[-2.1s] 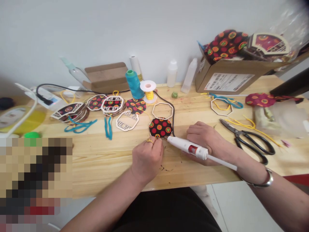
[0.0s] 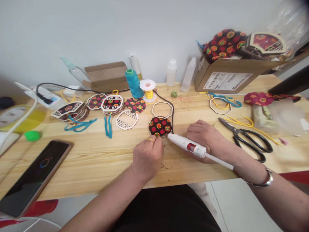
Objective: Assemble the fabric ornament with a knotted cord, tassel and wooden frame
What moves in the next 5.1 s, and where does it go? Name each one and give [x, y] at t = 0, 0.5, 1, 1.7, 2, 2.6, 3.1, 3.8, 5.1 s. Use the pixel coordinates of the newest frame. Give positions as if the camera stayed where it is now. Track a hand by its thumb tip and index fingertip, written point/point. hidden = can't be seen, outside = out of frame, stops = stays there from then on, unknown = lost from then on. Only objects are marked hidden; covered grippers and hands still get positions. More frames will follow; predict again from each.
white hot glue gun: [188, 145] [187, 146] [187, 146] [194, 139] [189, 151] [184, 153] [183, 155] [182, 155] [185, 154]
left hand: [161, 140]/[161, 143] [161, 140]/[161, 142] [161, 140]/[161, 142] [159, 141]/[160, 144] [160, 140]/[161, 143] [160, 140]/[161, 141] [161, 141]/[161, 142] [153, 142]/[158, 134] [150, 146]/[161, 136]
right hand: [189, 150]/[195, 148] [188, 151]/[193, 149] [188, 152]/[194, 149] [195, 140]/[195, 140] [190, 149]/[192, 145] [190, 148]/[190, 146] [187, 146]/[188, 148] [187, 146]/[188, 149] [192, 150]/[191, 148]

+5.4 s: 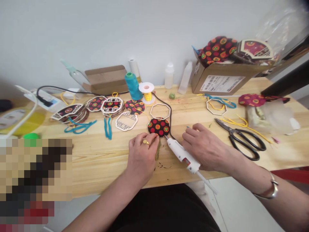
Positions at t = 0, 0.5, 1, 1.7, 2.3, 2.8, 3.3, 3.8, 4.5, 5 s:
white hot glue gun: [183, 155] [185, 155] [181, 156] [182, 155] [181, 156] [181, 161] [184, 157] [185, 150] [182, 152] [182, 152]
left hand: [149, 148]/[160, 138] [147, 144]/[157, 136] [148, 146]/[158, 137] [149, 146]/[158, 136] [149, 148]/[159, 138] [148, 147]/[159, 137] [148, 148]/[160, 138] [157, 148]/[158, 144] [159, 151]/[161, 152] [164, 153]/[164, 146]
right hand: [189, 151]/[190, 150] [189, 154]/[190, 150] [182, 157]/[186, 150] [184, 156]/[187, 150] [184, 156]/[186, 151] [184, 160]/[185, 154] [186, 157]/[188, 153] [189, 150]/[189, 148] [185, 154]/[187, 148] [185, 153]/[188, 149]

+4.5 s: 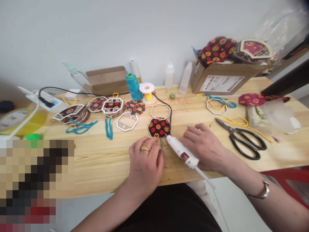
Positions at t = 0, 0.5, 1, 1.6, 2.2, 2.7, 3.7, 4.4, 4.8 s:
white hot glue gun: [182, 151] [183, 152] [181, 154] [180, 156] [208, 100] [218, 95] [237, 88] [231, 90] [241, 82]
black patterned fabric ornament: [159, 128] [159, 128] [159, 128] [159, 128] [158, 127] [158, 128] [165, 135] [162, 142] [162, 142]
green cord loop: [162, 145] [165, 147] [164, 149] [164, 150] [162, 148] [162, 149] [173, 168] [172, 166] [172, 165]
teal tassel with yellow tie: [188, 127] [188, 127] [188, 127] [188, 127] [188, 127] [188, 127] [188, 127] [211, 141] [140, 111]
left hand: [160, 151]/[162, 152] [165, 153]/[165, 145] [152, 145]/[159, 135] [151, 147]/[160, 137] [151, 134]/[150, 119] [155, 134]/[153, 115] [173, 147]/[180, 143] [203, 142]/[208, 144] [142, 106]/[142, 105]
right hand: [186, 153]/[188, 148] [186, 153]/[189, 148] [180, 156]/[187, 150] [180, 159]/[186, 151] [203, 105]/[206, 107] [207, 98]/[208, 100] [218, 88]/[221, 97] [216, 90]/[220, 97] [242, 78]/[236, 82]

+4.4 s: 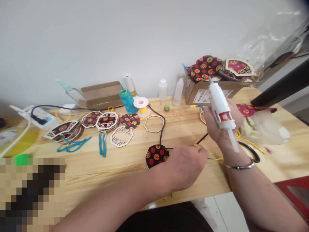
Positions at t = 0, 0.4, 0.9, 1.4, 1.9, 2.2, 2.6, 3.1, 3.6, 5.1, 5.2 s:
white hot glue gun: [220, 108] [228, 101] [172, 127] [174, 128] [184, 116] [184, 117] [181, 119] [181, 120] [181, 119] [181, 121] [180, 122]
black patterned fabric ornament: [157, 157] [157, 157] [157, 157] [157, 157] [159, 159] [160, 160] [160, 158] [165, 154] [157, 160] [153, 154] [153, 154]
green cord loop: [168, 186] [167, 185] [167, 185] [167, 185] [167, 184] [168, 185] [168, 184] [169, 186] [146, 192] [139, 146] [138, 145]
teal tassel with yellow tie: [205, 157] [134, 129] [142, 133] [141, 143] [149, 159] [149, 162] [149, 163] hidden hidden [144, 164] [144, 166]
left hand: [198, 159]/[203, 160] [135, 126]/[135, 125] [143, 136]/[143, 135] [151, 145]/[145, 147] [156, 165]/[162, 149] [154, 173]/[163, 146] [158, 174]/[163, 147] [177, 160]/[160, 149] [158, 166]/[158, 164] [148, 163]/[146, 151] [148, 166]/[147, 153]
right hand: [207, 107]/[211, 113] [228, 98]/[224, 100] [172, 128]/[173, 127] [176, 128]/[175, 127] [184, 117]/[185, 117] [183, 117]/[184, 118] [182, 120]/[182, 120] stops

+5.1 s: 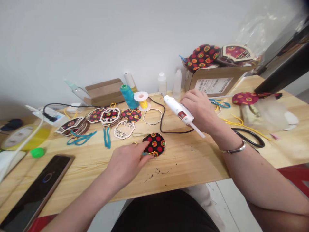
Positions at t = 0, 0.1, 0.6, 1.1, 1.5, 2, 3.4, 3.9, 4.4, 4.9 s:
white hot glue gun: [179, 110] [178, 111] [178, 111] [174, 122] [174, 123] [176, 123] [206, 86] [179, 109] [179, 125] [180, 122]
black patterned fabric ornament: [154, 144] [154, 144] [151, 136] [148, 136] [148, 136] [148, 136] [144, 142] [147, 137] [150, 133] [152, 133]
green cord loop: [139, 135] [138, 134] [142, 125] [137, 124] [137, 124] [137, 124] [136, 126] [137, 123] stops
teal tassel with yellow tie: [146, 154] [146, 156] [140, 143] [134, 161] [145, 160] [155, 159] [138, 154] [142, 146] [140, 133] [144, 142]
left hand: [149, 152]/[148, 141] [150, 155]/[148, 144] [144, 143]/[147, 132] [140, 145]/[143, 147] [150, 146]/[150, 140] [163, 141]/[165, 145] [137, 162]/[141, 157] [140, 148]/[144, 149] [139, 134]/[144, 135] [150, 143]/[151, 141]
right hand: [180, 110]/[180, 110] [180, 110]/[180, 110] [180, 111]/[180, 111] [173, 120]/[171, 118] [169, 125]/[169, 122] [166, 133]/[164, 128] [207, 86]/[204, 88] [180, 106]/[179, 107] [177, 126]/[177, 124] [173, 127]/[177, 124]

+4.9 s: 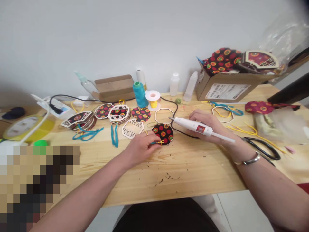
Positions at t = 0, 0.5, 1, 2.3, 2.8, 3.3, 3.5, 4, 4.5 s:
white hot glue gun: [195, 126] [194, 127] [193, 127] [168, 134] [168, 136] [168, 136] [169, 136] [169, 140] [169, 141]
right hand: [187, 131]/[190, 128] [187, 131]/[190, 127] [186, 131]/[189, 128] [165, 140]/[168, 134] [168, 139]/[169, 136] [169, 137]/[168, 135] [169, 137]/[168, 135] [167, 140]/[166, 138] [168, 139]/[166, 139]

